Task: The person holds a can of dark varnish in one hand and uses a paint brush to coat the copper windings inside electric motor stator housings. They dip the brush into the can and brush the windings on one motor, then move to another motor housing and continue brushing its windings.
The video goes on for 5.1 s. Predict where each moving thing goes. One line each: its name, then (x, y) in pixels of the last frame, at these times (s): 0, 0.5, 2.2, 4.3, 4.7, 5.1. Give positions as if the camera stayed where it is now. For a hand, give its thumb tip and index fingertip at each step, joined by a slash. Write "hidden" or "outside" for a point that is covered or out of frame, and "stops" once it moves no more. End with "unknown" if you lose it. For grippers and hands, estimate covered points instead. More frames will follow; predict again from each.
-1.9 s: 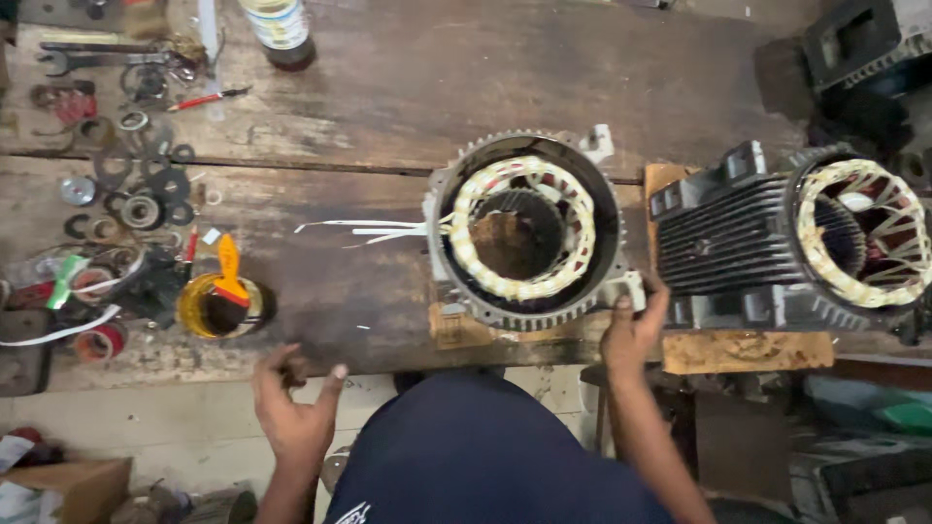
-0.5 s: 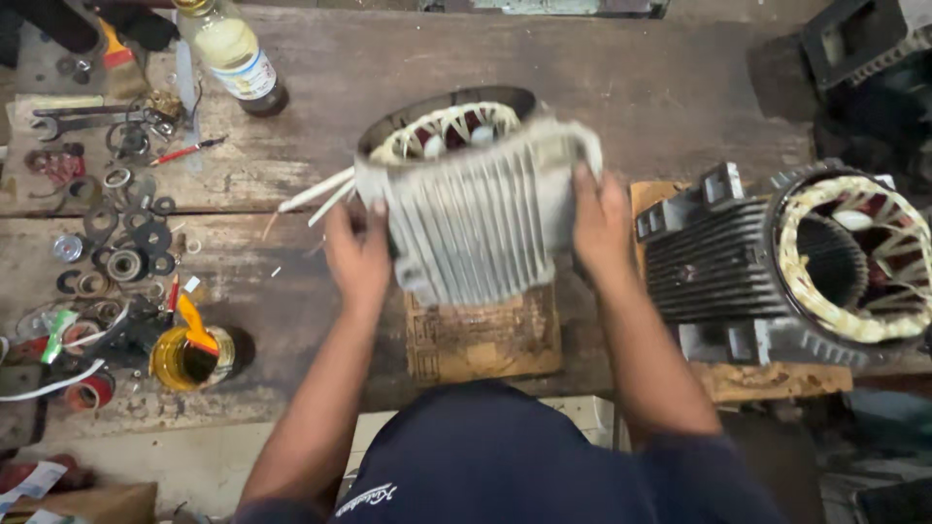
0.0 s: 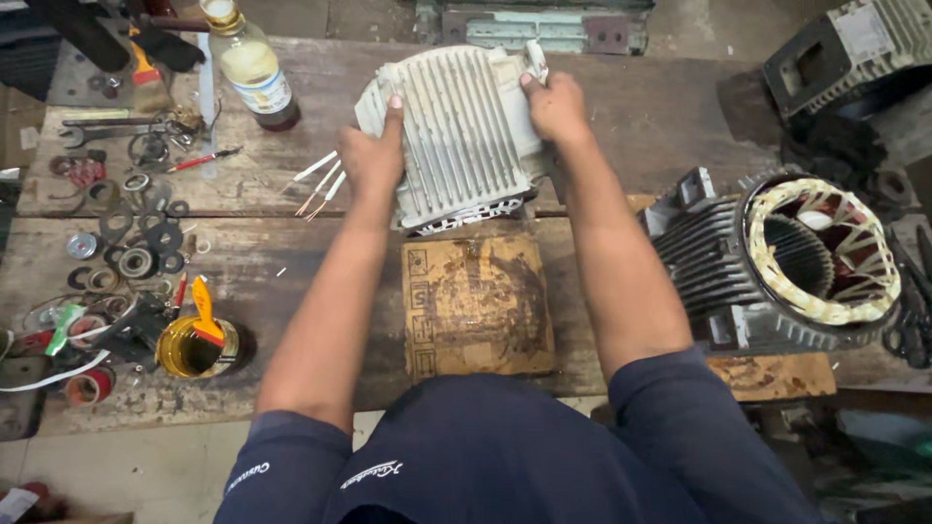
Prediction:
light gray finned motor stator housing: (456, 138) (469, 124) (473, 113) (485, 132) (478, 140) (488, 209)
left hand: (419, 41)/(355, 97) (470, 26)/(378, 67) (460, 135)/(408, 61) (460, 57)/(415, 57) (436, 74)/(403, 88) (409, 208)/(389, 208)
right hand: (490, 29)/(513, 43) (492, 46)/(536, 59) (491, 62)/(531, 17) unknown

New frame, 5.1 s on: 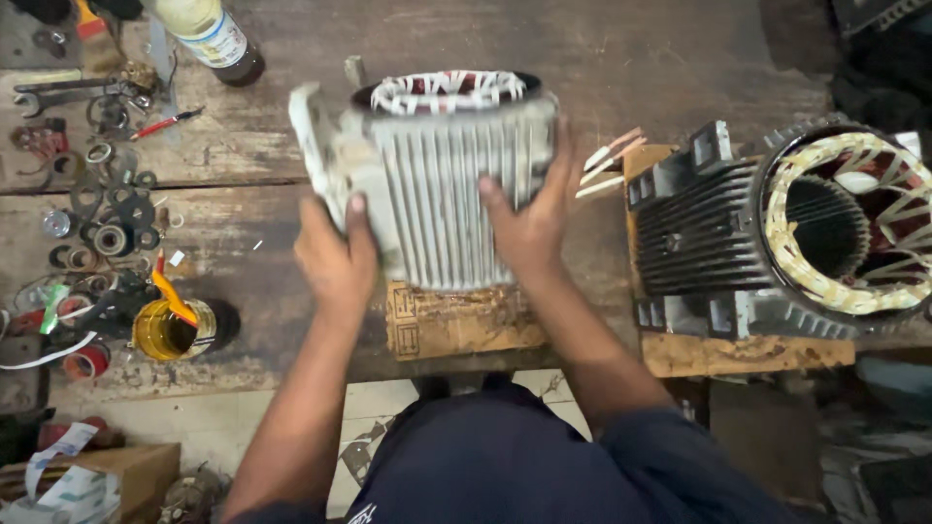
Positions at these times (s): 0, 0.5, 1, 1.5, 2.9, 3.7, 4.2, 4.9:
light gray finned motor stator housing: (449, 183) (471, 272) (471, 263) stops
open yellow-rimmed varnish can: (173, 329) (173, 329) (173, 329) (183, 330) (356, 326) (392, 317) (358, 286) (344, 269)
orange paint brush with red ferrule: (175, 298) (175, 298) (175, 298) (175, 298) (426, 297) (543, 255) (575, 289) (546, 277)
left hand: (357, 187)/(336, 186) (401, 354)/(400, 339) (361, 373)/(315, 345) (213, 335)/(75, 343) (326, 392)/(230, 306) (382, 375)/(303, 281) (340, 331)/(283, 236) (337, 307)/(271, 219)
right hand: (477, 176)/(569, 116) (486, 357)/(542, 292) (561, 355)/(589, 312) (550, 345)/(564, 316) (328, 349)/(332, 326) (574, 229)/(559, 226) (615, 270)/(604, 261) (564, 264)/(556, 254)

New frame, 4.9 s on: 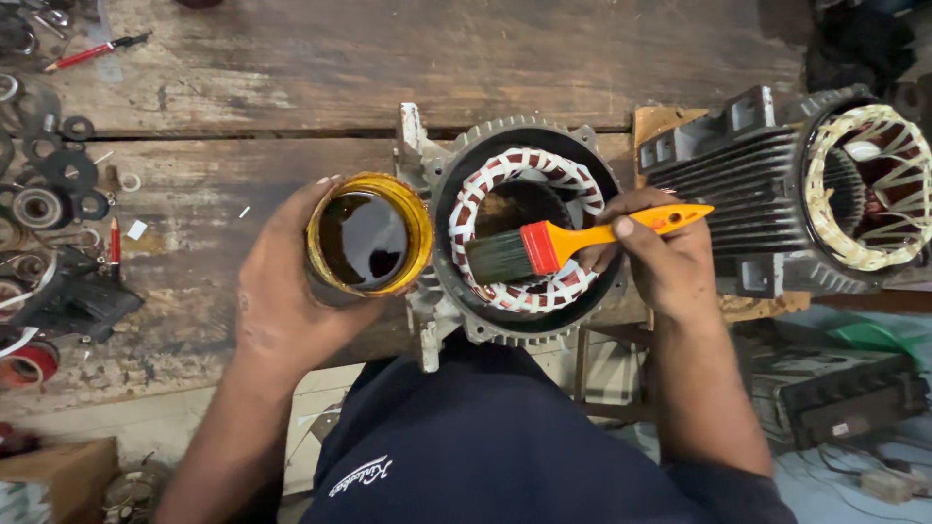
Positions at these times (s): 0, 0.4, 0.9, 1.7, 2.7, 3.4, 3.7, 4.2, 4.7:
open yellow-rimmed varnish can: (368, 237) (350, 237) (354, 242) (357, 233) (343, 237) (338, 237) (352, 230) (413, 235) (448, 267)
orange paint brush with red ferrule: (580, 240) (584, 259) (568, 310) (524, 298) (516, 250) (528, 248) (541, 247) (589, 200) (578, 215)
left hand: (397, 283)/(325, 181) (385, 283)/(307, 184) (387, 289)/(307, 186) (381, 285)/(302, 176) (367, 281)/(279, 183) (364, 283)/(270, 188) (385, 282)/(281, 178) (458, 283)/(348, 182) (482, 297)/(385, 221)
right hand: (629, 228)/(615, 218) (608, 256)/(603, 244) (538, 320)/(543, 303) (488, 328)/(495, 330) (466, 262)/(479, 247) (475, 261)/(482, 250) (515, 267)/(524, 252) (612, 210)/(606, 201) (619, 213)/(611, 208)

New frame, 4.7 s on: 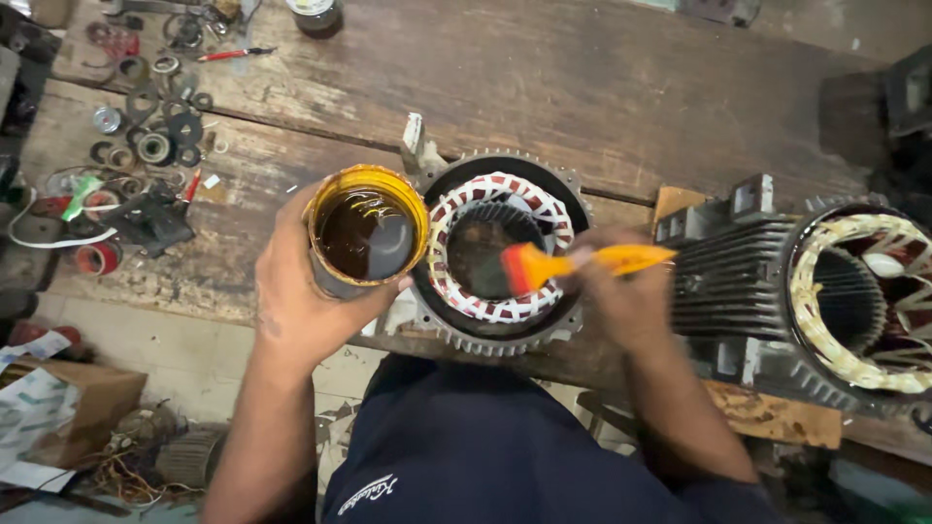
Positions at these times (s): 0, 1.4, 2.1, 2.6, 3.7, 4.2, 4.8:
open yellow-rimmed varnish can: (367, 229) (375, 210) (328, 200) (306, 145) (317, 108) (317, 109) (329, 118)
orange paint brush with red ferrule: (565, 265) (588, 179) (549, 207) (540, 262) (464, 151) (420, 121) (407, 112)
left hand: (407, 277)/(329, 179) (388, 260)/(334, 155) (353, 243)/(287, 147) (308, 201)/(284, 84) (316, 157)/(310, 49) (316, 158)/(311, 51) (325, 167)/(325, 58)
right hand: (573, 252)/(569, 248) (643, 145)/(636, 148) (586, 192)/(588, 186) (552, 282)/(577, 279) (452, 151)/(478, 144) (407, 105)/(441, 98) (392, 86)/(428, 78)

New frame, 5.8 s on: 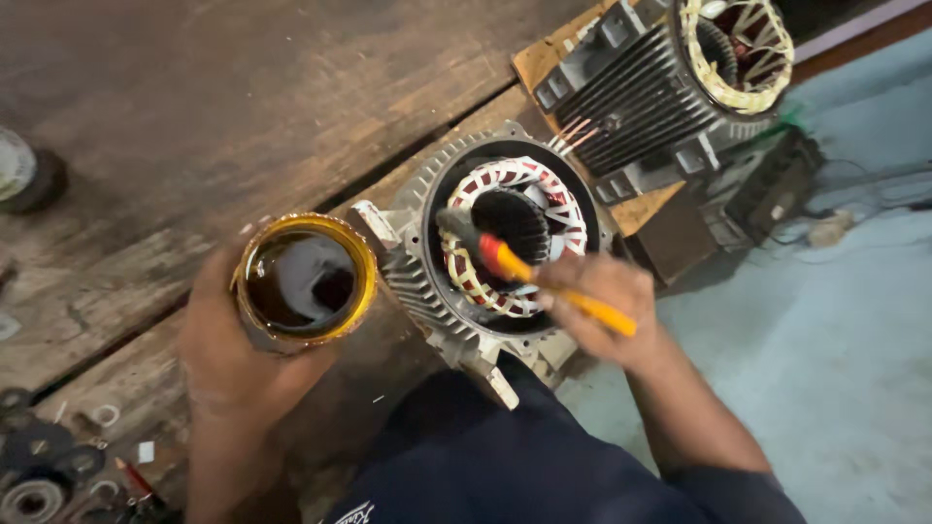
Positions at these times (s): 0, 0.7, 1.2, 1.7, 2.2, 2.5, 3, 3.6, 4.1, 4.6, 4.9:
open yellow-rimmed varnish can: (304, 282) (355, 347) (452, 405) (487, 420) (500, 432) (508, 423) (522, 392) (552, 312) (554, 301) (537, 279) (478, 286)
orange paint brush with red ferrule: (530, 274) (560, 223) (563, 189) (551, 200) (524, 195) (524, 199) (534, 208) (732, 228) (618, 183) (601, 92) (561, 84)
left hand: (343, 314)/(244, 235) (416, 357)/(290, 319) (500, 387)/(404, 392) (526, 393)/(446, 420) (537, 405)/(465, 431) (547, 399)/(467, 421) (559, 375)/(490, 390) (571, 323)/(517, 310) (566, 321)/(524, 303) (548, 305)/(503, 275) (509, 298)/(427, 280)
right hand: (555, 288)/(555, 282) (579, 238)/(565, 221) (564, 209)/(558, 194) (563, 213)/(553, 202) (541, 216)/(530, 202) (537, 212)/(526, 201) (548, 214)/(538, 197) (723, 239)/(718, 227) (623, 158)/(608, 144) (637, 36)/(622, 31) (597, 38)/(584, 36)

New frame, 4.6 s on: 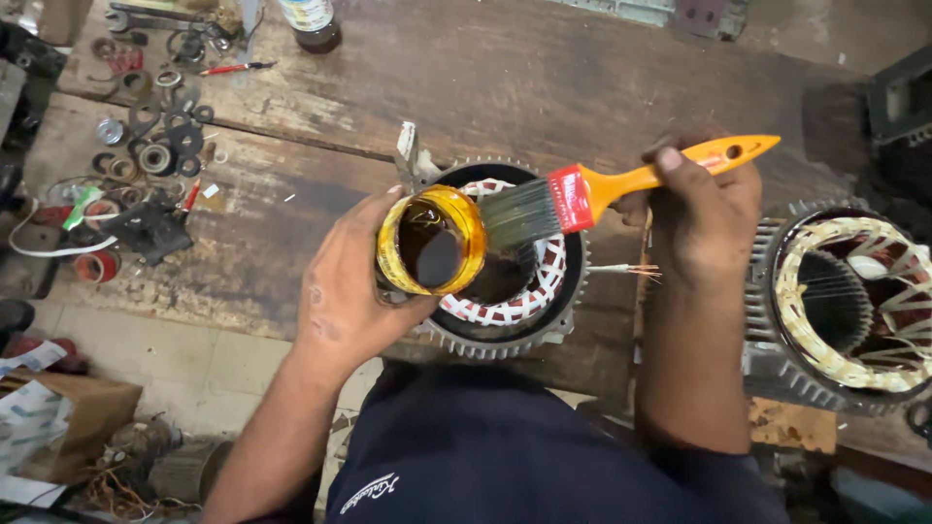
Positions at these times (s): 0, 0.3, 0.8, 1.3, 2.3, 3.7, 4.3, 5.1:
open yellow-rimmed varnish can: (430, 243) (387, 202) (312, 147) (314, 106) (307, 106) (252, 276) (285, 249) (292, 196)
orange paint brush with red ferrule: (617, 186) (623, 191) (595, 212) (598, 222) (619, 253) (570, 223) (530, 240) (516, 248)
left hand: (432, 291)/(393, 189) (408, 248)/(351, 147) (332, 197)/(286, 90) (331, 163)/(291, 48) (325, 153)/(296, 49) (309, 322)/(221, 231) (322, 302)/(257, 197) (311, 253)/(268, 142)
right hand: (670, 157)/(666, 151) (674, 174)/(669, 170) (634, 207)/(635, 204) (617, 233)/(627, 220) (648, 267)/(662, 260) (559, 233)/(562, 216) (523, 257)/(534, 240) (528, 275)/(530, 259)

